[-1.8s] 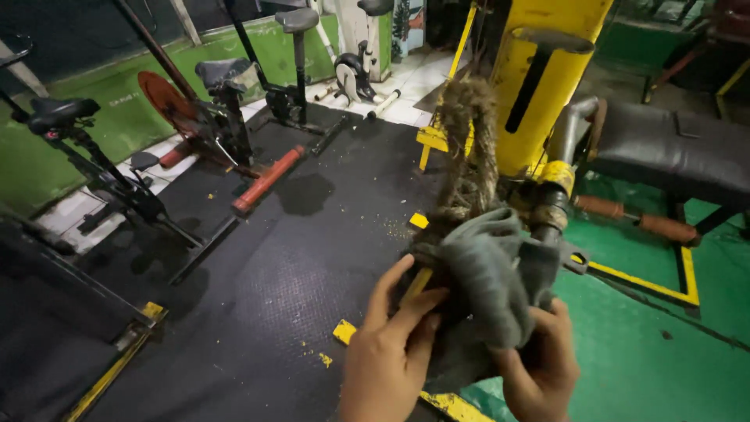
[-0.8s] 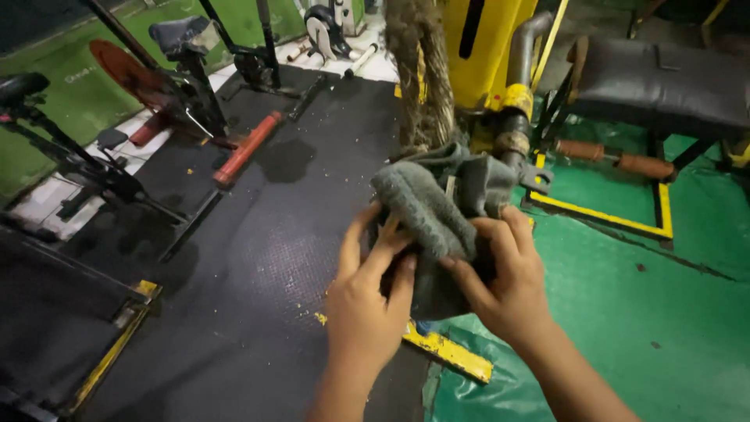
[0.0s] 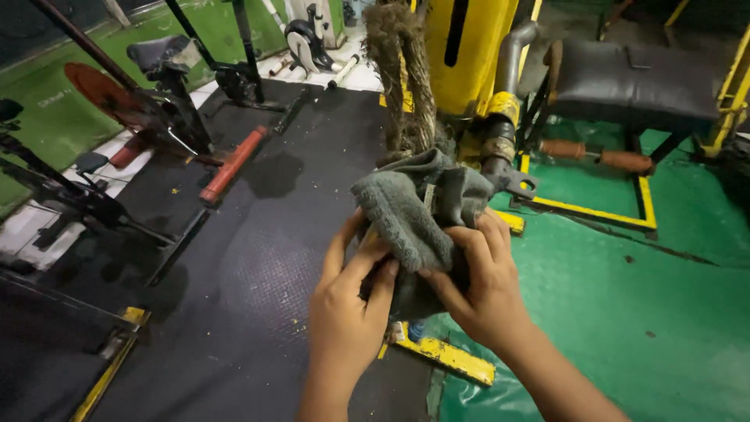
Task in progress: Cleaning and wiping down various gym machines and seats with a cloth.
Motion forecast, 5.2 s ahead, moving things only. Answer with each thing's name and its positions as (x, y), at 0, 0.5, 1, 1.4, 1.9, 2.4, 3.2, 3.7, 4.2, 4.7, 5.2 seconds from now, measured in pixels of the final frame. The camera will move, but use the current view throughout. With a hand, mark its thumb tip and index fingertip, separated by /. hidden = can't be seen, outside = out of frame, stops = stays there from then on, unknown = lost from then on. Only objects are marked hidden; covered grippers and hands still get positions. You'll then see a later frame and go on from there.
grey cloth: (422, 220) (423, 214) (417, 225) (469, 251) (428, 294) outside outside outside (477, 327) (419, 315) (423, 306)
left hand: (393, 261)/(391, 233) (392, 257)/(386, 222) (395, 305)/(361, 259) (373, 337)/(341, 314) (412, 374)/(368, 307) outside outside outside (425, 336)/(366, 293) (429, 319)/(401, 265) (433, 320)/(409, 265)
right hand: (427, 268)/(446, 230) (424, 266)/(450, 224) (421, 270)/(448, 235) (482, 300)/(504, 261) (463, 325)/(469, 289) outside/(381, 385) outside outside (548, 274)/(557, 243) (431, 257)/(437, 254) (440, 249)/(448, 248)

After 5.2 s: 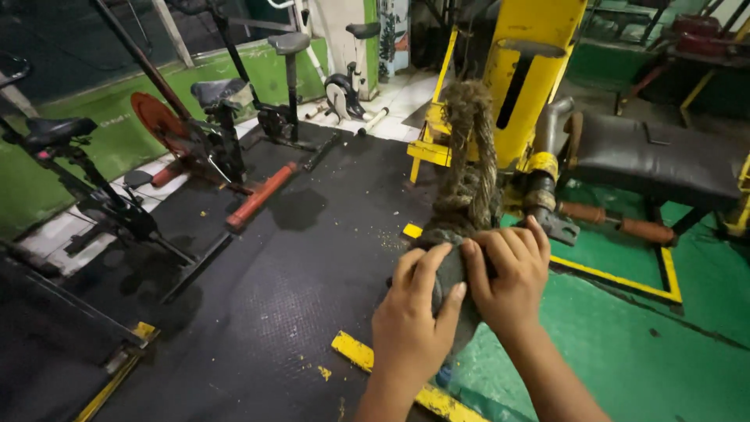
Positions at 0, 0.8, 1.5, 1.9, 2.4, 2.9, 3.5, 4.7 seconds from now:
grey cloth: (452, 281) (455, 281) (482, 312) (628, 187) (492, 377) outside (456, 410) outside
bent metal bar handle: (539, 213) (539, 213) (539, 213) (539, 213) (543, 257) (530, 359) (509, 346) (477, 280)
left hand: (460, 288)/(444, 245) (462, 287)/(443, 246) (485, 324)/(455, 265) (455, 282)/(416, 256) (482, 357)/(444, 367) outside outside outside/(416, 375)
right hand: (467, 241)/(474, 241) (464, 241)/(467, 240) (512, 310)/(500, 288) (647, 179)/(661, 168) (488, 341)/(476, 321) (472, 388)/(443, 374) (462, 316)/(425, 319) outside/(401, 406)

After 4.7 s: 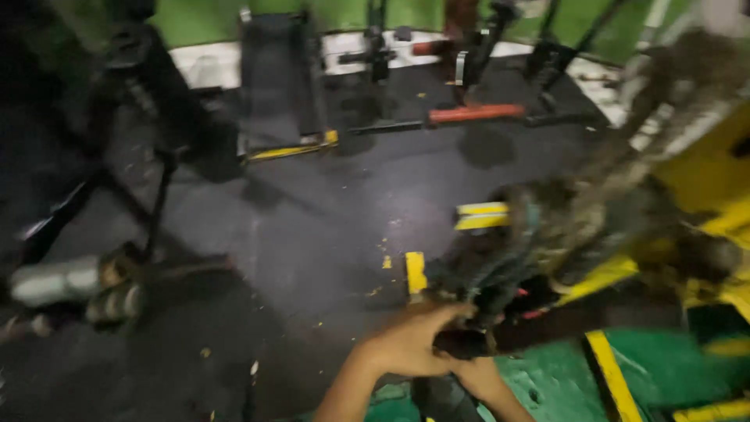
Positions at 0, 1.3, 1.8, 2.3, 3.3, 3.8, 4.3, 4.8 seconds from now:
grey cloth: (445, 401) (192, 346) (170, 287) (170, 281) (107, 301) (161, 312) (225, 354) (306, 320)
bent metal bar handle: (609, 311) outside outside outside outside outside stops
left hand: (457, 369)/(474, 310) (35, 339)/(28, 325) (41, 268)/(10, 260) (68, 260)/(73, 257) (83, 288)/(90, 273) (127, 274)/(136, 249) (225, 327)/(252, 309) (317, 289)/(339, 270)
right hand: (440, 355)/(445, 328) (134, 335)/(155, 322) (124, 273)/(141, 255) (140, 269)/(150, 261) (115, 273)/(128, 266) (174, 282)/(187, 273) (254, 315)/(273, 304) (352, 335)/(361, 323)

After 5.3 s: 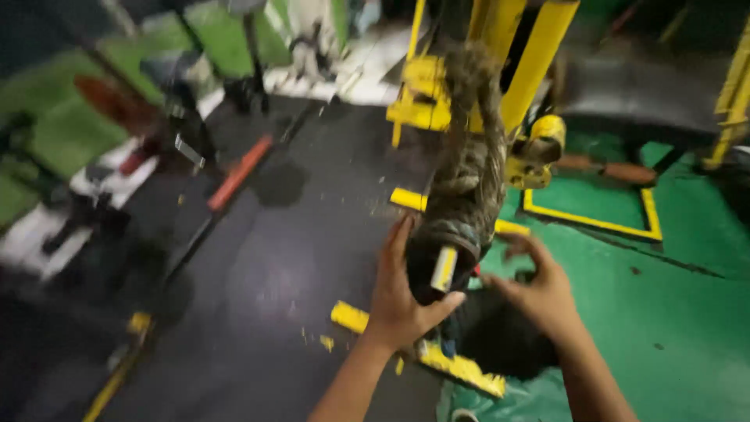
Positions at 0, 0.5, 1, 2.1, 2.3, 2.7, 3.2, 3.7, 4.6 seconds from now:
grey cloth: (502, 328) (516, 251) (529, 292) outside outside outside outside outside outside
small metal ring handle: hidden (437, 208) (466, 234) outside outside outside outside outside hidden
left hand: (459, 294)/(405, 220) (480, 245)/(409, 190) (491, 257)/(437, 235) outside outside outside outside outside outside
right hand: (484, 283)/(500, 240) (486, 224)/(501, 173) (510, 264)/(509, 247) outside outside outside outside outside outside

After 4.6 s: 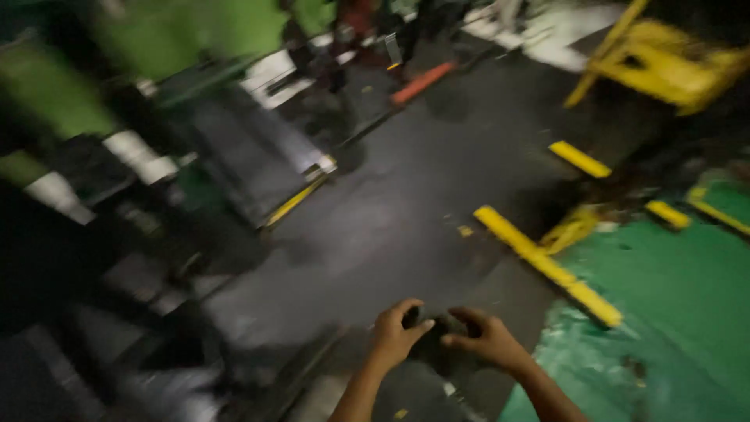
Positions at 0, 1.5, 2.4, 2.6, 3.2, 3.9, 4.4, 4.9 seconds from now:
grey cloth: (443, 352) (734, 154) outside outside outside (596, 275) (509, 269) (451, 173)
bundle of rope attachments: hidden (740, 63) outside outside (710, 119) (525, 245) (444, 262) (371, 132)
left hand: (432, 321)/(422, 303) (742, 115)/(714, 89) outside outside (694, 171)/(665, 183) (542, 267)/(529, 295) (474, 274)/(458, 281) (408, 148)/(399, 146)
right hand: (449, 333)/(451, 309) (746, 112)/outside (742, 115)/(731, 111) outside outside/(739, 130) (560, 266)/(535, 259) (471, 269)/(447, 268) (420, 166)/(427, 144)

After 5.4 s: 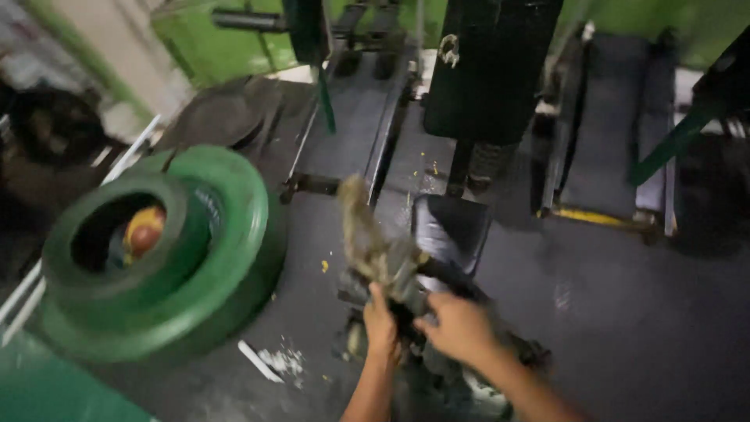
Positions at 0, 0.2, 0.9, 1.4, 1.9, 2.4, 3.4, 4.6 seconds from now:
grey cloth: (451, 358) (449, 327) (439, 311) (438, 312) (440, 318) (440, 307) outside outside
bundle of rope attachments: (410, 293) (402, 288) (397, 284) (395, 287) (405, 289) (393, 279) (405, 289) hidden
left hand: (375, 277)/(389, 283) (342, 283)/(370, 277) (346, 294)/(367, 298) (362, 302)/(367, 294) (374, 314)/(383, 310) (380, 353)/(382, 355) (522, 380)/(522, 373) outside
right hand: (416, 325)/(431, 308) (387, 319)/(393, 293) (371, 315)/(373, 286) (369, 320)/(372, 300) (366, 316)/(369, 295) (373, 314)/(377, 289) (602, 417)/(608, 409) outside

